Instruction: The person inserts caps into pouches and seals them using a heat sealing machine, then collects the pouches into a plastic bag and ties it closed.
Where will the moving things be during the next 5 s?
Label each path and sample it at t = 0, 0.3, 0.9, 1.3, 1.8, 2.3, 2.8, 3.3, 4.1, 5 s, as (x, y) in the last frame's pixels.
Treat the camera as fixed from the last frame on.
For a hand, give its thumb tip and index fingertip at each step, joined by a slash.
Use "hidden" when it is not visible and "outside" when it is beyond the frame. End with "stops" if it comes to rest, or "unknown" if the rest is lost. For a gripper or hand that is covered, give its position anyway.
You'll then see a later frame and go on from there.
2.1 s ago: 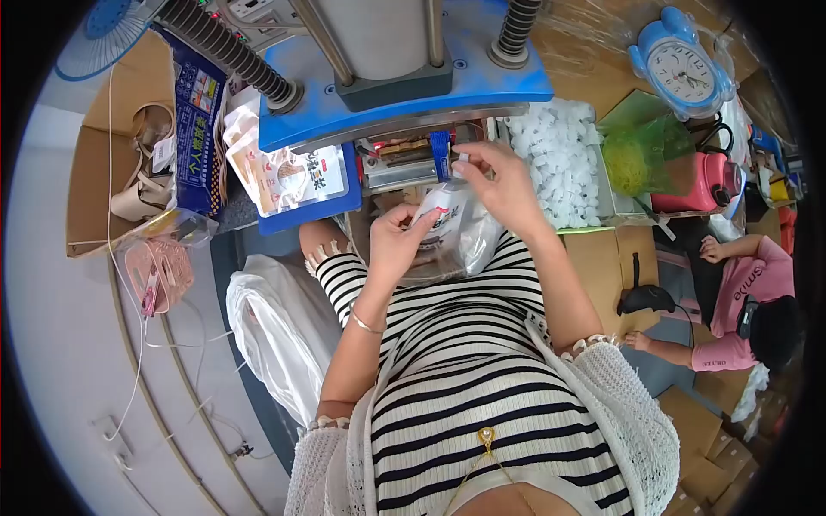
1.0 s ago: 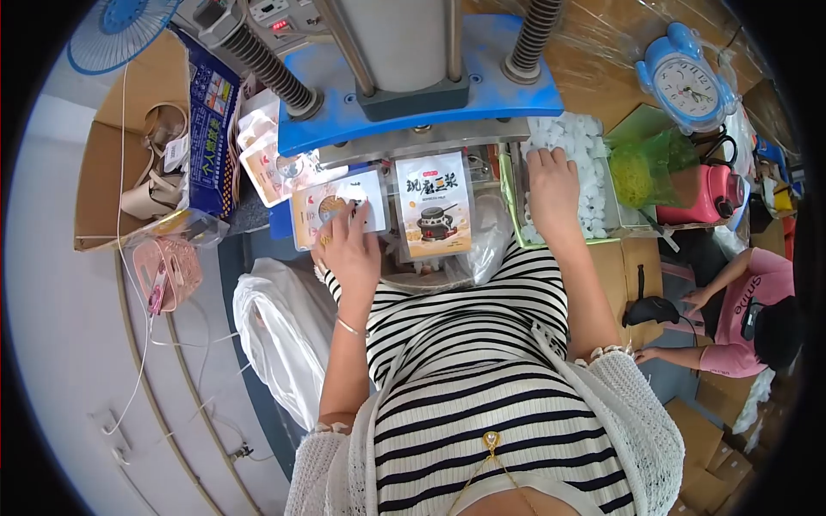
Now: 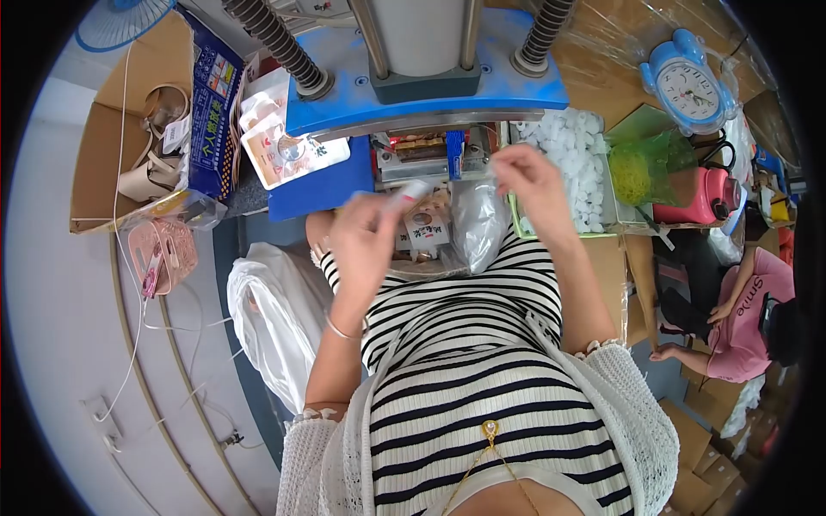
printed white pouch: (398, 206) (440, 217) (435, 184) (433, 192) hidden hidden hidden hidden hidden hidden
printed white pouch: (297, 152) (297, 152) (297, 152) (338, 184) (312, 158) stops
white plastic spout cap: (492, 169) (455, 178) hidden hidden hidden hidden hidden hidden hidden hidden
left hand: (391, 208)/(385, 202) (442, 207)/(439, 211) (419, 165)/(409, 172) (369, 208)/(362, 191) (330, 182)/(322, 172) (336, 189)/(335, 176) stops
right hand: (501, 165)/(497, 157) (449, 173)/(448, 158) (528, 149)/(526, 137) (535, 159)/(528, 140) (523, 173)/(527, 166) (522, 190)/(526, 178) stops

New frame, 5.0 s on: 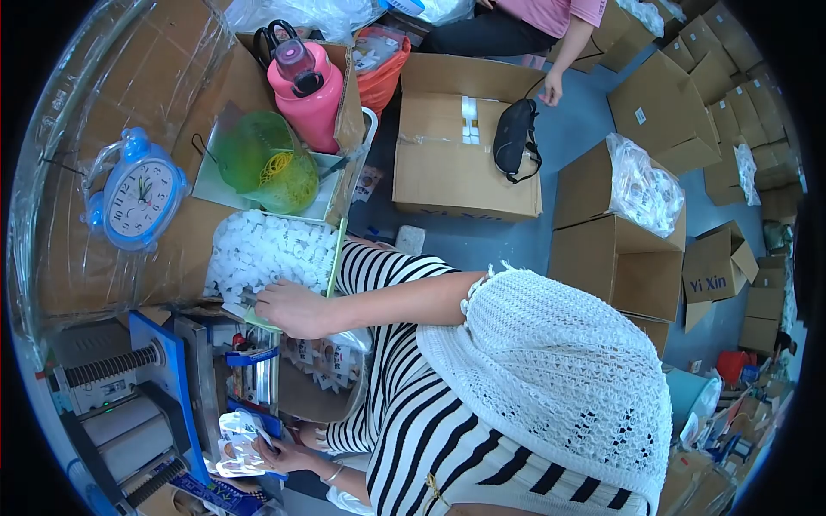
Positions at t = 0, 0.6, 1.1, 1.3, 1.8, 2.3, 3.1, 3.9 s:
printed white pouch: (241, 444) (241, 445) (244, 438) (246, 445) (313, 398) (310, 390) (322, 391) (330, 392)
left hand: (266, 439)/(258, 438) (265, 442)/(259, 440) (268, 439)/(261, 443) (268, 453)/(262, 458) (312, 400)/(315, 398) (303, 389)/(307, 386) (309, 388)/(307, 382) (316, 392)/(314, 386)
right hand: (277, 322)/(267, 316) (278, 321)/(268, 316) (272, 325)/(264, 320) (266, 322)/(259, 314) (276, 404)/(263, 399) (281, 383)/(270, 378) (286, 379)/(273, 372) (292, 379)/(273, 369)

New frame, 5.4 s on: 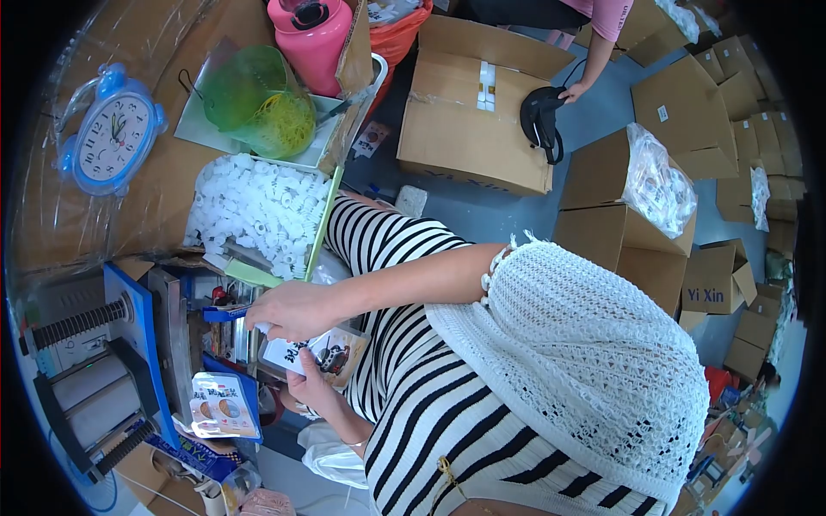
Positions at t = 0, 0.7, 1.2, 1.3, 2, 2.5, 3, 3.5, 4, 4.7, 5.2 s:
printed white pouch: (314, 353) (313, 359) (304, 359) (302, 363) (308, 366) (301, 359) (294, 365) (295, 364) (293, 363) (295, 359) (297, 352)
white plastic spout cap: (263, 328) (264, 336) (248, 343) (245, 348) (255, 347) (250, 347) (238, 357) (236, 351) (245, 349) (249, 345) (252, 335)
left hand: (299, 351)/(300, 346) (303, 360)/(299, 354) (292, 360)/(289, 348) (289, 362)/(286, 351) (296, 363)/(294, 356) (293, 360)/(289, 352) (285, 368)/(281, 357) (285, 363)/(280, 354) (283, 372)/(282, 365) (285, 369)/(284, 360) (289, 358)/(286, 351)
right hand: (273, 337)/(256, 328) (276, 344)/(258, 335) (262, 354)/(239, 342) (259, 358)/(237, 348) (266, 358)/(249, 346) (261, 355)/(238, 344) (254, 369)/(227, 355) (253, 365)/(220, 343) (278, 282)/(265, 275) stops

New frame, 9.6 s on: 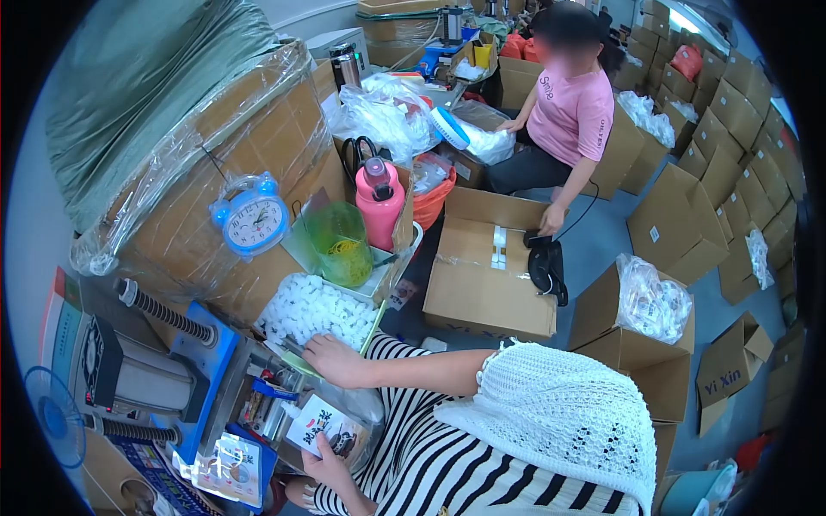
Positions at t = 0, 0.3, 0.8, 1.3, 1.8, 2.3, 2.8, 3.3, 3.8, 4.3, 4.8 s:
printed white pouch: (328, 432) (327, 434) (324, 437) (290, 420) (289, 419) (288, 418) hidden hidden hidden hidden hidden
printed white pouch: (227, 467) (227, 467) (227, 467) (227, 467) (227, 467) (256, 471) (302, 434) (300, 432) (280, 424) (286, 415) hidden
white plastic spout cap: (292, 409) (291, 411) (287, 414) (252, 401) hidden hidden hidden hidden hidden hidden hidden
white plastic spout cap: hidden hidden hidden hidden hidden (293, 360) (268, 406) (267, 402) hidden hidden hidden
left hand: (318, 435)/(317, 430) (319, 437)/(318, 432) (312, 442)/(314, 441) (274, 419)/(280, 417) (280, 425)/(283, 428) (267, 464)/(257, 466) (297, 432)/(304, 435) (288, 427)/(298, 427) (267, 433)/(268, 435) (218, 459)/(198, 454) (217, 450)/(199, 460)
right hand: (320, 367)/(312, 359) (319, 367)/(313, 360) (316, 360)/(302, 356) (316, 361)/(301, 356) (313, 356)/(300, 351) (295, 357)/(288, 353) (266, 401)/(258, 400) (281, 392)/(272, 381) (301, 364)/(287, 355) (321, 380)/(324, 370) (320, 379)/(328, 373)

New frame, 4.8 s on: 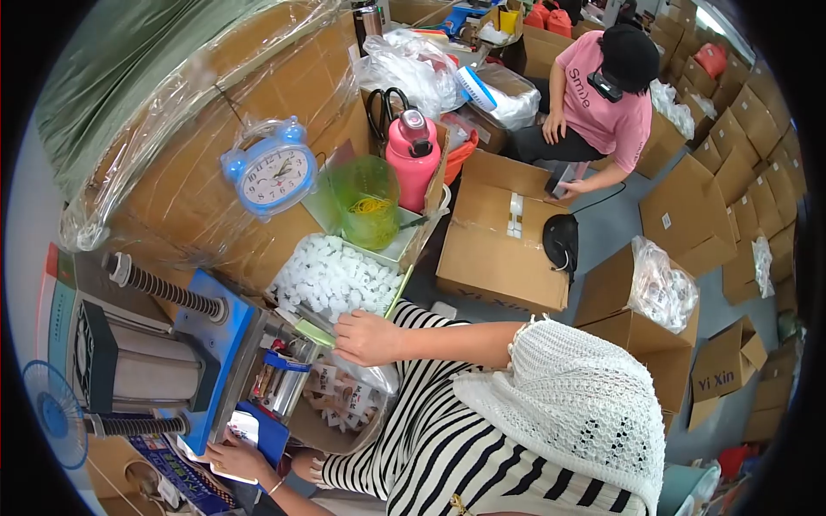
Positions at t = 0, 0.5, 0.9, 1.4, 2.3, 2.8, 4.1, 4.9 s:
printed white pouch: (228, 448) (231, 445) (234, 446) (237, 443) (251, 444) (238, 448) (342, 403) (330, 410)
white plastic spout cap: hidden hidden hidden hidden hidden hidden (308, 373) (294, 381)
left hand: (225, 429)/(205, 440) (216, 431)/(198, 441) (216, 435)/(198, 441) (215, 434)/(196, 442) (293, 439)/(273, 438) (268, 451)/(263, 448) (331, 404)/(328, 395) (318, 409)/(321, 404)
right hand: (340, 353)/(350, 346) (322, 338)/(332, 330) (326, 334)/(328, 325) (333, 331)/(331, 323) (326, 335)/(322, 324) (325, 332)/(321, 320) (315, 386)/(296, 369) (321, 319)/(308, 315)

